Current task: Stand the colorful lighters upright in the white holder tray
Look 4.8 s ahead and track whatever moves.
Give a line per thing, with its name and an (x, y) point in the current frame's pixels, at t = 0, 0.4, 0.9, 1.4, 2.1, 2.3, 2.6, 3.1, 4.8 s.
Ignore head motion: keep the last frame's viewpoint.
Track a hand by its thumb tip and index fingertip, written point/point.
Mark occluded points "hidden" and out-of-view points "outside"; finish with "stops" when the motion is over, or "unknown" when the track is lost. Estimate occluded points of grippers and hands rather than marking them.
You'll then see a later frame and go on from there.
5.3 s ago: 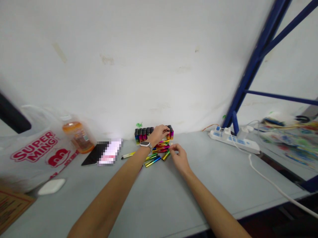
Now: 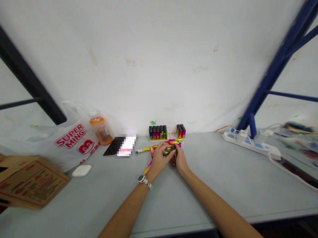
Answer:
green-gold lighter: (174, 151) (172, 147) (175, 126) (176, 129) (176, 128) (177, 128) (175, 129) stops
blue-gold lighter: hidden hidden (166, 158) (166, 158) (166, 158) (166, 158) (166, 158) (166, 158) (177, 154)
magenta-gold lighter: (148, 169) (148, 169) (148, 169) (148, 169) (148, 169) (148, 169) (148, 169) (150, 169) (162, 166)
left hand: (174, 150)/(174, 148) (172, 146)/(172, 143) (176, 125)/(177, 122) (176, 127)/(178, 126) (176, 127)/(177, 129) (175, 127)/(177, 128) (175, 127)/(177, 128) (162, 139)/(166, 139) (166, 147)/(170, 147)
right hand: (176, 143)/(171, 154) (173, 144)/(172, 147) (182, 145)/(182, 144) (180, 145)/(180, 147) (179, 146)/(180, 148) (179, 146)/(180, 149) (181, 147)/(180, 149) (172, 163)/(166, 156) (178, 144)/(175, 158)

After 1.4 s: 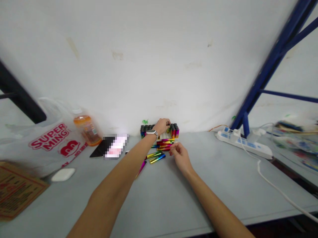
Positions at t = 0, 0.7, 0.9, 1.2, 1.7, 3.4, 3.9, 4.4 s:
blue-gold lighter: (158, 159) (158, 159) (158, 159) (158, 159) (158, 159) (168, 155) stops
magenta-gold lighter: (142, 168) (142, 168) (142, 168) (142, 168) (139, 171) (152, 167) stops
left hand: (169, 127)/(171, 125) (168, 126)/(170, 128) (168, 126)/(170, 127) (167, 127)/(169, 127) (152, 140)/(156, 140) (157, 148)/(160, 149) stops
right hand: (171, 146)/(172, 148) (170, 147)/(171, 149) (170, 147)/(171, 150) (172, 148)/(171, 150) (162, 165)/(156, 158) (169, 145)/(165, 159) (168, 147)/(165, 160) (169, 148)/(165, 160)

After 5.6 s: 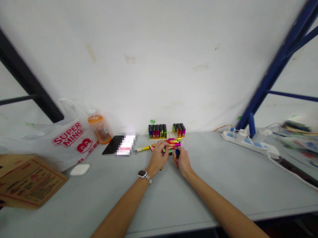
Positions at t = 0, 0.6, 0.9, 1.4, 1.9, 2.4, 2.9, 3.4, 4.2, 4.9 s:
blue-gold lighter: (177, 153) (176, 152) (176, 152) (172, 144) (174, 127) stops
green-gold lighter: (170, 153) (170, 153) (170, 153) (170, 153) (170, 153) (170, 153) (170, 153) (168, 151) (173, 147) (180, 149)
left hand: (167, 147)/(171, 147) (173, 150)/(173, 150) (174, 147)/(174, 144) (174, 145)/(174, 142) (176, 125)/(177, 123) (177, 127)/(178, 126) (175, 127)/(179, 128) (174, 133)/(176, 132) (171, 152)/(173, 147) (168, 147)/(169, 148)
right hand: (178, 146)/(175, 157) (178, 144)/(174, 155) (175, 145)/(174, 150) (173, 147)/(173, 145) (179, 145)/(181, 143) (175, 148)/(174, 148) (176, 148)/(175, 149) (171, 155)/(171, 151) (176, 145)/(175, 142) (179, 142)/(174, 147)

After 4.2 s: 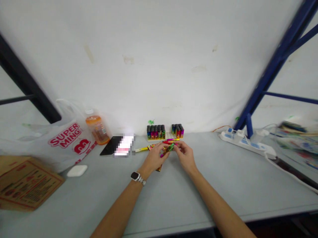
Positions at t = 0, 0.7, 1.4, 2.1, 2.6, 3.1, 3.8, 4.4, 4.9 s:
green-gold lighter: (170, 148) (178, 149) (177, 153) (176, 153) (176, 153) (176, 154) (175, 155) (171, 151) (173, 130)
left hand: (169, 153)/(171, 148) (166, 148)/(167, 149) (171, 152)/(172, 154) (171, 152)/(172, 154) (170, 152)/(172, 155) (171, 152)/(172, 154) (173, 151)/(171, 148) (170, 148)/(173, 142) (174, 129)/(175, 127)
right hand: (174, 146)/(173, 143) (177, 143)/(172, 148) (178, 146)/(175, 158) stops

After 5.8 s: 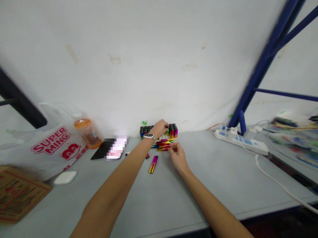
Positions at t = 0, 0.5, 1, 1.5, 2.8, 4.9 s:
red-gold lighter: hidden (164, 146) (159, 144) (162, 139) (166, 153) (167, 155)
left hand: (167, 129)/(169, 128) (165, 129)/(168, 128) (148, 149)/(151, 149) (152, 151)/(154, 150) (161, 156)/(163, 156) (167, 151)/(169, 148)
right hand: (170, 148)/(170, 147) (171, 149)/(169, 148) (162, 146)/(160, 142) (160, 141)/(161, 141) (165, 150)/(165, 157) (169, 146)/(164, 150)

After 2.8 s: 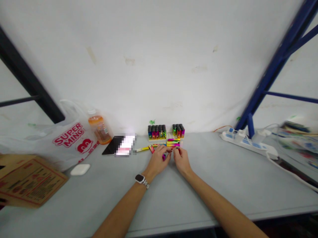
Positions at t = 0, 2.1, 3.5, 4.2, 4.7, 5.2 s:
red-gold lighter: (175, 151) (176, 153) (175, 131) stops
red-gold lighter: (170, 148) (170, 148) (170, 148) (170, 148) (173, 149) (173, 142)
left hand: (169, 154)/(172, 154) (176, 149)/(178, 147) (175, 130)/(177, 128) (174, 135)/(175, 134) (166, 143)/(169, 143) (165, 150)/(171, 149)
right hand: (174, 148)/(173, 155) (178, 144)/(173, 148) (181, 141)/(181, 145) (176, 150)/(174, 148) (174, 152)/(173, 148) (171, 143)/(172, 147)

